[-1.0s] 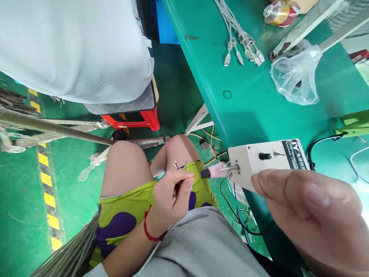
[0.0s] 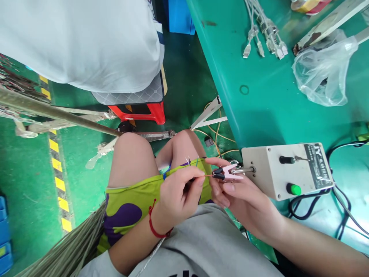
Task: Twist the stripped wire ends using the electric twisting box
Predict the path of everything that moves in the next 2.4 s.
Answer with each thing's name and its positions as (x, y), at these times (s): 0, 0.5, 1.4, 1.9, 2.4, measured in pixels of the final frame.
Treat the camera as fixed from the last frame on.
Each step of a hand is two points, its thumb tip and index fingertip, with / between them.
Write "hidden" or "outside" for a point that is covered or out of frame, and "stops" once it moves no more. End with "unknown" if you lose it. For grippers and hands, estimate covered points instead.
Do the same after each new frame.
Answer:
grey cable with stripped wire ends: (202, 176) (203, 174) (205, 174) (204, 174) (192, 175)
left hand: (200, 178)/(204, 176) (202, 173)/(205, 173) (207, 175)/(211, 176) (206, 177)/(210, 177) (193, 177)/(196, 176)
right hand: (221, 179)/(205, 162) (237, 161)/(214, 157) (219, 191)/(225, 212) unknown

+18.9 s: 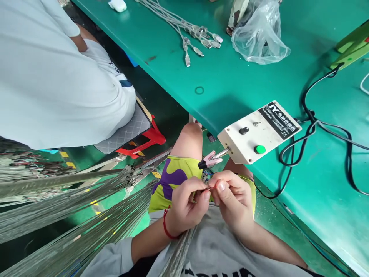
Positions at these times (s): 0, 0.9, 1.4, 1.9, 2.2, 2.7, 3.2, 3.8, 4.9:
bundle of grey cables: (181, 250) (176, 241) (173, 235) (176, 234) stops
grey cable with stripped wire ends: (206, 189) (200, 180) (199, 182) (204, 181) (206, 186) (204, 184) (203, 179) (199, 177) (199, 180)
left hand: (209, 193)/(209, 191) (202, 185)/(200, 183) (202, 184)/(200, 182) (204, 184)/(201, 184) (208, 189)/(205, 189) (203, 186)/(202, 187) (203, 183)/(202, 181) (193, 181)/(196, 177) (195, 185)/(196, 184)
right hand: (216, 182)/(210, 187) (203, 180)/(203, 182) (203, 178)/(202, 181) (208, 179)/(211, 183) (213, 185)/(217, 189) (206, 187)/(208, 184) (208, 179)/(208, 180) (203, 181)/(204, 179) (199, 179)/(200, 178)

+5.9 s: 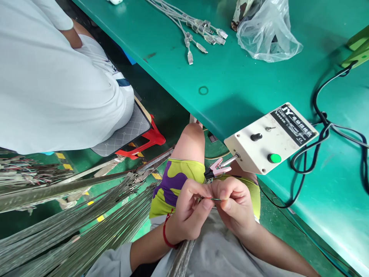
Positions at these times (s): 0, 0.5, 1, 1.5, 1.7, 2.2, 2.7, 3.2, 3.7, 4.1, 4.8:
bundle of grey cables: (183, 258) (181, 258) (180, 256) (180, 256) (180, 257) (181, 258) (181, 258) (180, 259) (181, 257) (180, 256) (178, 252)
grey cable with stripped wire ends: (213, 199) (207, 197) (205, 192) (205, 194) (207, 196) (212, 204) (212, 205) (212, 203) (208, 191) (205, 191) (205, 190)
left hand: (208, 204)/(209, 200) (204, 200)/(206, 194) (200, 197)/(203, 192) (195, 197)/(200, 197) (206, 204)/(205, 198) (215, 209)/(211, 206) (215, 208)/(210, 207) (213, 205)/(209, 207) (204, 193)/(203, 194) stops
right hand: (220, 202)/(222, 205) (206, 198)/(205, 199) (209, 193)/(203, 189) (208, 195)/(205, 191) (211, 197)/(208, 193) (221, 207)/(217, 203) (222, 206)/(212, 205) (216, 203)/(213, 205) (214, 187)/(212, 195) (206, 189)/(206, 190) (215, 188)/(215, 189)

